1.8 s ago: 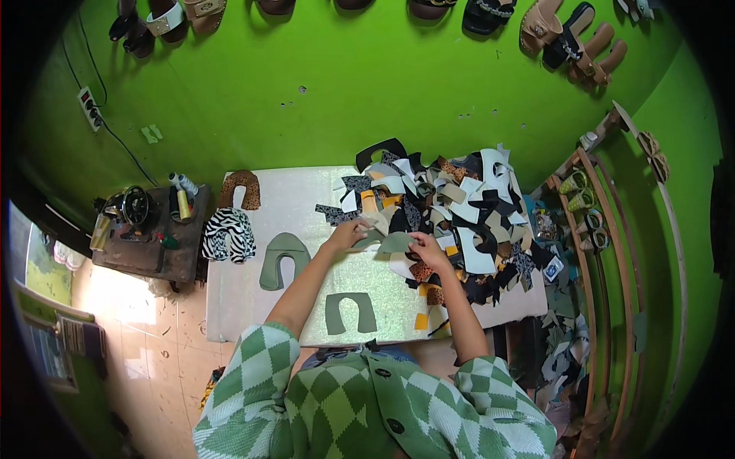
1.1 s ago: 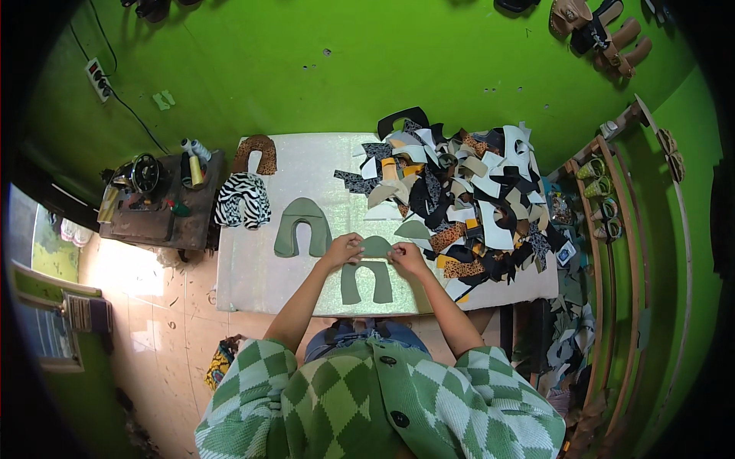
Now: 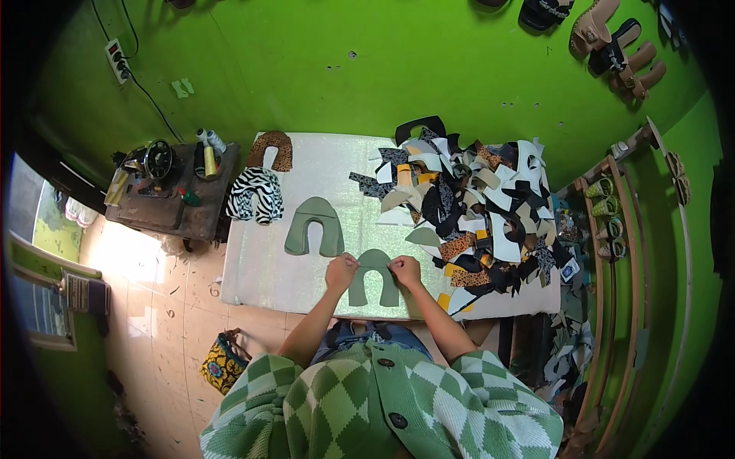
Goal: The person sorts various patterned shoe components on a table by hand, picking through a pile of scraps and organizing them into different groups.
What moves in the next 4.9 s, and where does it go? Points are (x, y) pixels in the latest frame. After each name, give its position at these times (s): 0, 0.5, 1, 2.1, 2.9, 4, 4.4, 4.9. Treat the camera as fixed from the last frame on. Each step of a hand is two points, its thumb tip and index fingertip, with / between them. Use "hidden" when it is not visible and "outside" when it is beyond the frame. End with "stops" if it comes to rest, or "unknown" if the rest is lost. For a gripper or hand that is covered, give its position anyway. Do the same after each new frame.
green half-round toe cap piece: (373, 258) (373, 260) (372, 259) (374, 259) (375, 259) (362, 258) (323, 214) (323, 210)
green U-shaped shoe upper piece: (388, 285) (388, 285) (388, 285) (388, 285) (391, 282) (380, 271) (338, 239) (331, 237)
left hand: (358, 264)/(354, 263) (357, 266)/(353, 264) (363, 279)/(361, 267) (367, 288)/(365, 269) (361, 275)/(359, 266) (343, 268)/(340, 265) (306, 221)/(305, 220) (304, 212)/(298, 217)
right hand: (386, 265)/(392, 264) (387, 265)/(393, 266) (384, 275)/(380, 265) (386, 284)/(383, 270) (395, 264)/(398, 258) (380, 266)/(381, 264) (340, 224)/(341, 223) (339, 220)/(347, 220)

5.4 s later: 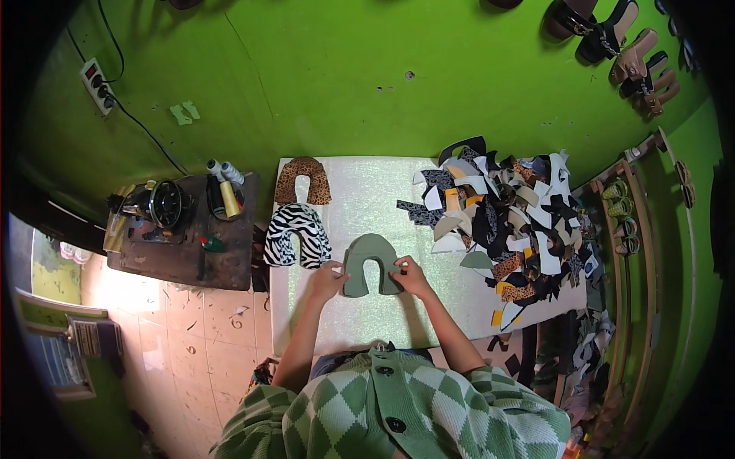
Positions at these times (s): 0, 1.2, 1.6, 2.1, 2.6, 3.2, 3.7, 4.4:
green half-round toe cap piece: (477, 260) (477, 260) (477, 260) (477, 260) (477, 260) (477, 260) (477, 260) (464, 273)
green U-shaped shoe upper piece: hidden hidden hidden hidden hidden (529, 186) (513, 249) (469, 310)
left hand: (350, 276)/(338, 265) (368, 280)/(361, 254) (368, 277)/(360, 253) (388, 275)/(390, 261) (418, 267)/(421, 256) (441, 252)/(439, 238) (468, 257)/(459, 244) (410, 309)/(395, 298)
right hand: (390, 272)/(398, 263) (377, 277)/(382, 252) (376, 275)/(380, 250) (463, 270)/(473, 249) (498, 213)/(499, 203) (522, 182)/(513, 177) (512, 242)/(504, 231) (473, 282)/(477, 272)

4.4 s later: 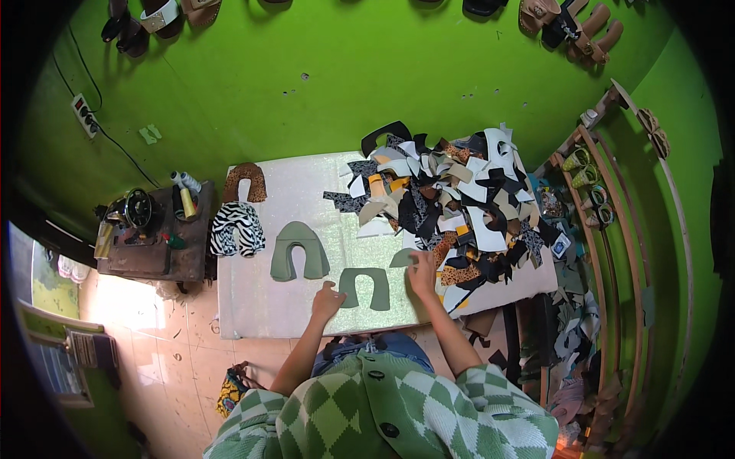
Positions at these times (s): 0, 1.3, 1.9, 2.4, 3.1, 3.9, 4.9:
green half-round toe cap piece: (402, 259) (362, 263) stops
left hand: (345, 295)/(332, 287) (350, 268)/(346, 263) (349, 267)/(346, 266) (349, 269)/(345, 268) (347, 270)/(342, 267) (357, 290)/(354, 272) (354, 293)/(357, 277)
right hand: (409, 266)/(411, 255) (369, 264)/(369, 260) (376, 271)/(378, 264) (376, 268)/(380, 268) (377, 273)/(384, 269) (373, 286)/(368, 274) (378, 291)/(369, 278)

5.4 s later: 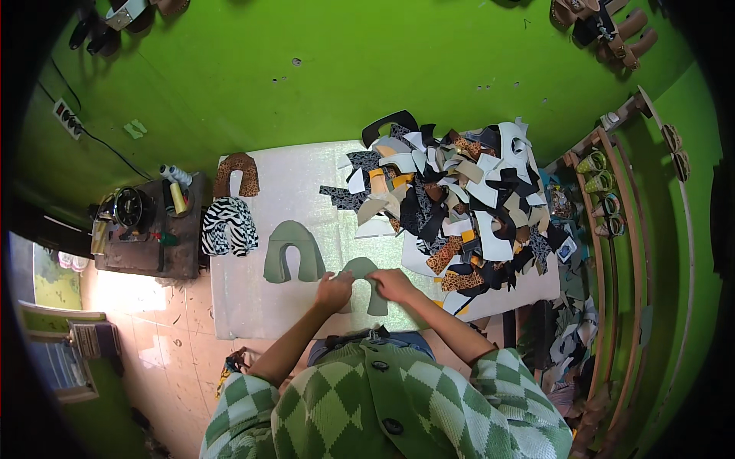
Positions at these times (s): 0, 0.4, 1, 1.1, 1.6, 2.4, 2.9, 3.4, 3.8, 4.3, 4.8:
green half-round toe cap piece: (361, 265) (361, 265) (359, 263) (350, 258) (293, 238) (291, 231) stops
green U-shaped shoe upper piece: (378, 299) (378, 296) (374, 288) (367, 279) (306, 264) (304, 262) (304, 259) stops
left hand: (348, 290)/(351, 277) (347, 274)/(338, 264) (344, 271)/(339, 265) (336, 268)/(330, 263) (282, 245)/(277, 241) (278, 247)/(269, 240) (298, 258)/(290, 238) (300, 262)/(292, 239) (298, 258)/(290, 235) (328, 263)/(325, 243) (388, 253)/(391, 245)
right hand: (379, 287)/(370, 274) (376, 275)/(385, 269) (375, 268)/(376, 269) (369, 265)/(370, 264) (311, 242)/(313, 243) (312, 253)/(325, 247) (319, 259)/(321, 248) (306, 265)/(302, 240) (310, 256)/(304, 237) (409, 220)/(412, 201) (450, 167)/(447, 154)

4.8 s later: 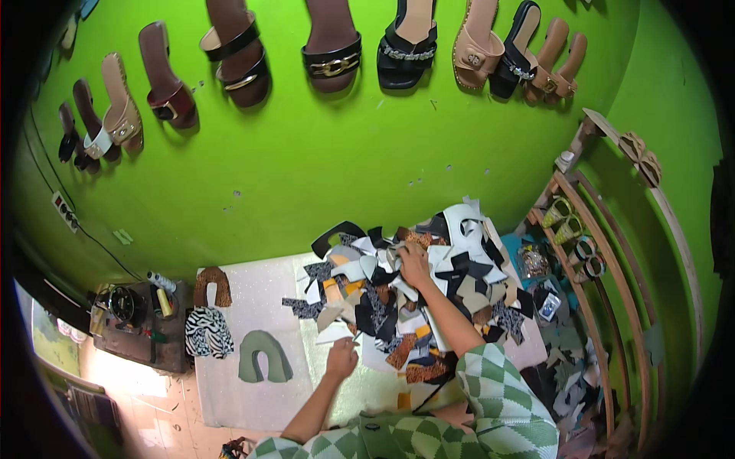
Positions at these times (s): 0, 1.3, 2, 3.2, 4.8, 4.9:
green U-shaped shoe upper piece: (394, 257) (387, 353) (353, 376) (364, 371) (358, 376) (358, 376)
left hand: (352, 353)/(355, 345) (360, 349)/(359, 330) (312, 369)/(305, 355) (329, 389)/(330, 363) (333, 362)/(328, 361) (335, 362)/(330, 360)
right hand: (404, 263)/(399, 251) (387, 342)/(382, 334) (351, 362)/(350, 357) (360, 355)/(351, 348) (336, 356)/(330, 338) (338, 353)/(330, 338)

